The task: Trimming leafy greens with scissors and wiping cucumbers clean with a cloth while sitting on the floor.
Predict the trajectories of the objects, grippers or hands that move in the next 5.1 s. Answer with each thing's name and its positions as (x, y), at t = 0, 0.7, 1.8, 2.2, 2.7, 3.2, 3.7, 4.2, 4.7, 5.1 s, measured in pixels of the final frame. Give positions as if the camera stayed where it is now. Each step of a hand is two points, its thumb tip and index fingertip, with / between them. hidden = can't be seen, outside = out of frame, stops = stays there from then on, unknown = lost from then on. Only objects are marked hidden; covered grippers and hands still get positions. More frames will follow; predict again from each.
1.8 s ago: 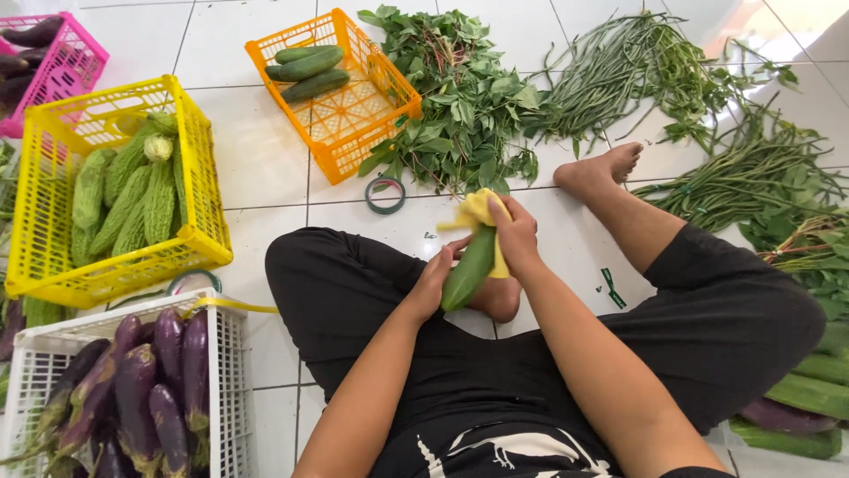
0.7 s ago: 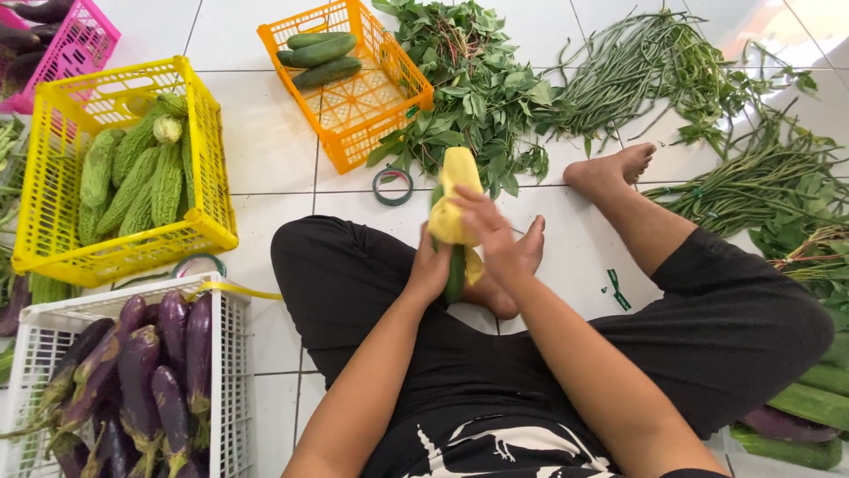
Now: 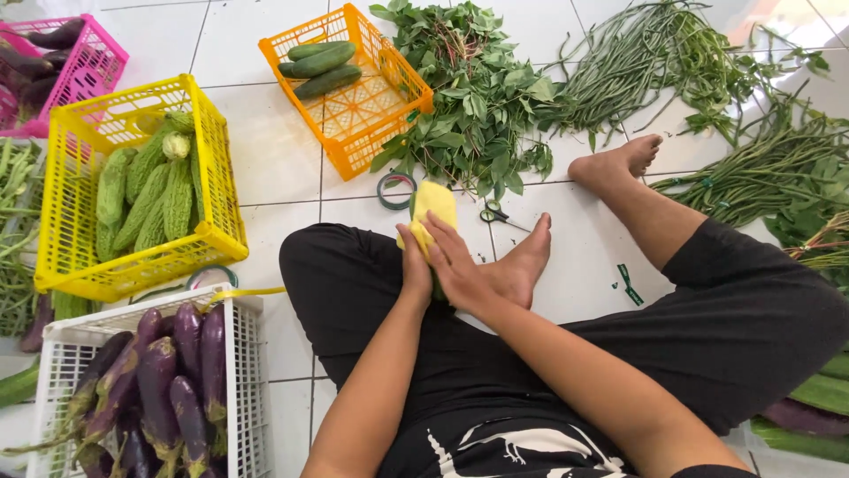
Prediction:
green cucumber: (430, 246) (477, 255) (424, 230) (475, 267) (426, 233) (456, 259) (456, 256) (477, 244) (447, 230) (416, 239)
yellow cloth: (432, 216) (491, 224) (473, 251) (475, 225) (431, 239) (463, 221) (462, 216) (491, 221) (483, 275) (477, 221)
left hand: (399, 223)/(427, 215) (447, 233)/(464, 224) (433, 219)/(436, 219) (468, 247)/(474, 239) (397, 231)/(429, 222) (443, 240)/(466, 235) (463, 245)/(467, 232) (455, 233)/(459, 228) (475, 239)/(458, 229) (418, 217)/(419, 227)
right hand: (435, 240)/(426, 221) (496, 189)/(503, 195) (486, 215)/(485, 225) (480, 210)/(491, 190) (421, 252)/(431, 214) (471, 217)/(461, 194) (452, 226)/(461, 192) (496, 209)/(517, 203) (521, 220)/(516, 226) (501, 198)/(535, 202)

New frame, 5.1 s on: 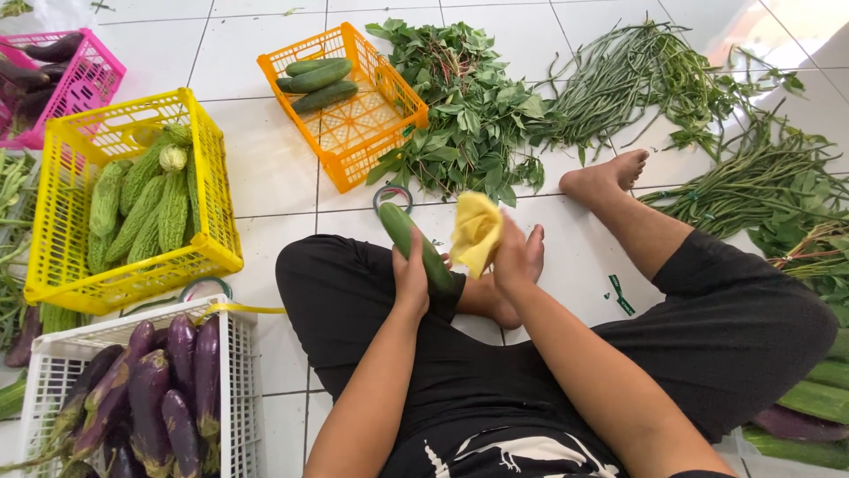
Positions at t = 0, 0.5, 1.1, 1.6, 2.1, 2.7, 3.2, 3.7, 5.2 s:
green cucumber: (415, 248) (469, 268) (458, 268) (471, 269) (484, 271) (450, 248) (445, 238) (454, 274) (447, 269)
yellow cloth: (475, 231) (477, 229) (468, 226) (436, 243) (490, 229) (484, 281) (464, 237) (462, 225) (449, 221)
left hand: (417, 226)/(418, 236) (457, 254)/(472, 240) (455, 255)/(466, 243) (421, 249)/(443, 244) (480, 264)/(486, 246) (482, 258)/(458, 240) (452, 233)/(440, 222) (427, 248)/(451, 242) (413, 243)/(444, 229)
right hand: (498, 208)/(531, 212) (473, 223)/(485, 198) (459, 233)/(468, 203) (428, 255)/(432, 226) (490, 205)/(497, 204) (472, 237)/(458, 251) (464, 235)/(465, 231) (445, 245)/(437, 230) (433, 256)/(459, 209)

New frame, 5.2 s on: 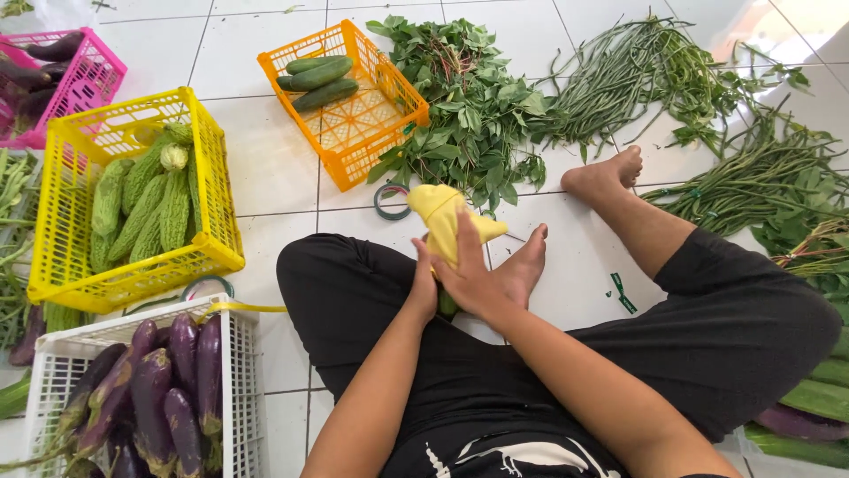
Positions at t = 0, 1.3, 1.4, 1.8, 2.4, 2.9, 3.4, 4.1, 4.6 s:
green cucumber: (444, 268) (465, 271) (452, 273) (437, 272) (447, 270) (468, 277) (446, 231) (456, 255) (480, 265)
yellow cloth: (447, 220) (469, 222) (456, 216) (425, 230) (442, 226) (469, 238) (470, 236) (460, 222) (505, 217)
left hand: (410, 242)/(442, 228) (447, 255)/(464, 243) (430, 247)/(450, 239) (409, 244)/(437, 238) (431, 247)/(440, 238) (484, 275)/(473, 256) (428, 251)/(432, 220) (470, 244)/(445, 227) (429, 244)/(450, 225)
right hand: (430, 255)/(457, 208) (491, 213)/(523, 218) (478, 227)/(487, 211) (429, 255)/(445, 217) (436, 243)/(461, 204) (466, 219)/(474, 202) (474, 212)/(493, 215) (471, 234)/(535, 222) (527, 204)/(523, 205)

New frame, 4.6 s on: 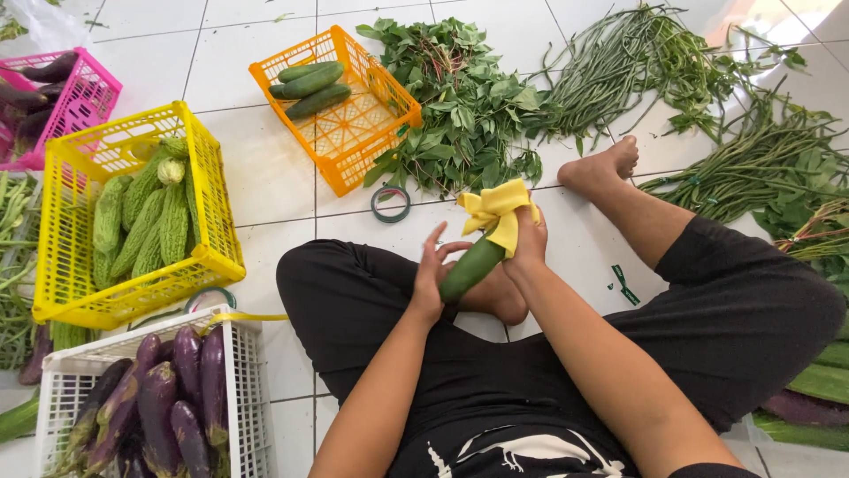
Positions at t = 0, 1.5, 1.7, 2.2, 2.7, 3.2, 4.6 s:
green cucumber: (478, 262) (504, 223) (499, 229) (479, 240) (472, 241) (455, 251) (474, 249)
yellow cloth: (500, 212) (494, 215) (495, 213) (490, 190) (482, 202) (483, 241) (480, 231)
left hand: (424, 244)/(445, 223) (493, 271)/(477, 227) (498, 276)/(466, 231) (482, 271)/(463, 240) (472, 268)/(457, 236) (478, 257)/(469, 257) (488, 279)/(473, 247)
right hand: (522, 198)/(517, 199) (542, 201)/(520, 210) (534, 204)/(524, 214) (479, 212)/(478, 204) (480, 197)/(493, 184) (503, 210)/(520, 223) (474, 214)/(491, 191)

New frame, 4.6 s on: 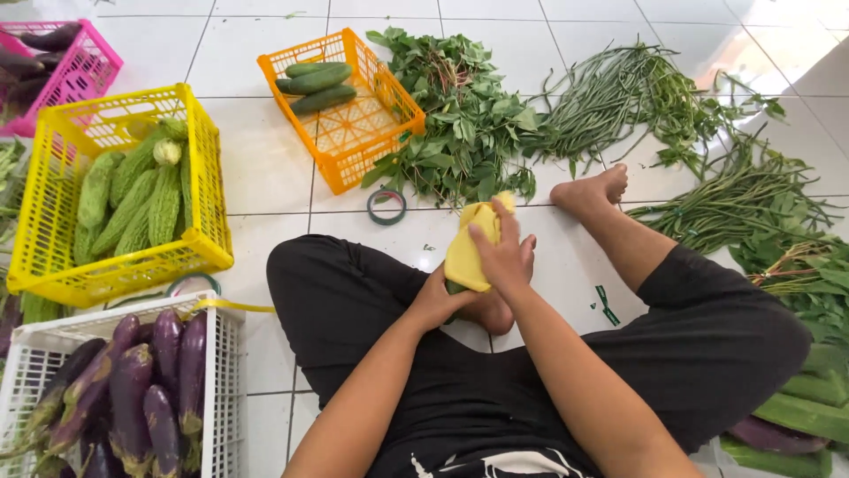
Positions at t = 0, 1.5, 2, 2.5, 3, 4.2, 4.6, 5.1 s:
green cucumber: (467, 263) (462, 284) (460, 283) (433, 280) (466, 275) (416, 242) (436, 240) (442, 277)
yellow cloth: (475, 246) (473, 237) (480, 233) (439, 238) (471, 259) (447, 272) (451, 257) (458, 232)
left hand: (479, 294)/(466, 260) (468, 272)/(466, 255) (440, 266)/(468, 267) (410, 250)/(435, 243) (453, 286)/(463, 272) (438, 257)/(430, 244) (428, 244)/(428, 229) (426, 259)/(440, 247)
right hand: (471, 229)/(489, 207) (479, 237)/(496, 222) (471, 225)/(479, 224) (420, 275)/(427, 226) (494, 222)/(503, 224) (451, 244)/(451, 252) (454, 250)/(462, 244) (451, 257)/(474, 227)

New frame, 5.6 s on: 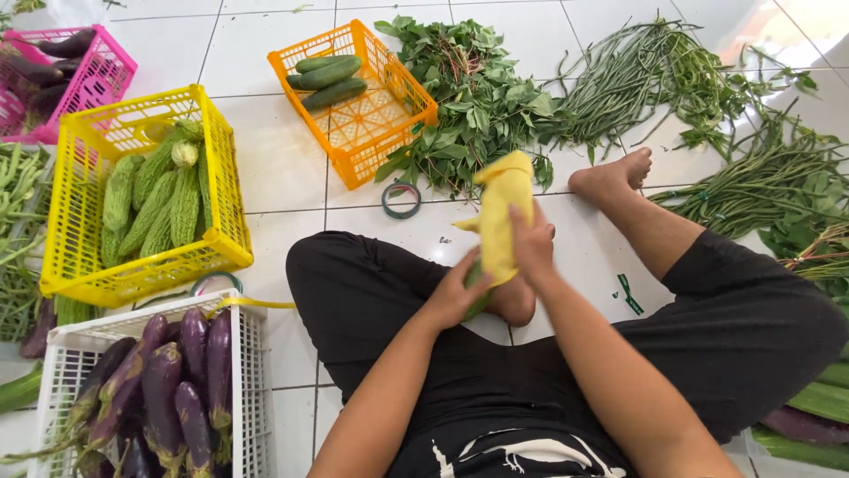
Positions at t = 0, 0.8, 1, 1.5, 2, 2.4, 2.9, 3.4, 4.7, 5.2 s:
green cucumber: (484, 272) (446, 243) (441, 236) (467, 280) (462, 273) (535, 306) (804, 234) outside outside outside
yellow cloth: (503, 212) (483, 268) (473, 264) (467, 218) (449, 239) (505, 244) (501, 231) (631, 374) (642, 356) (552, 273)
left hand: (493, 270)/(479, 245) (466, 244)/(435, 224) (468, 246)/(444, 227) (437, 245)/(474, 245) (445, 240)/(448, 228) (514, 256)/(504, 235) (512, 244)/(494, 229) (636, 427)/(657, 427) (667, 411)/(687, 417) (564, 280)/(561, 236)
right hand: (511, 222)/(515, 213) (486, 223)/(489, 241) (480, 229)/(476, 243) (464, 237)/(474, 213) (508, 263)/(501, 238) (558, 279)/(529, 265) outside/(840, 239) outside outside (821, 239)/(815, 215)

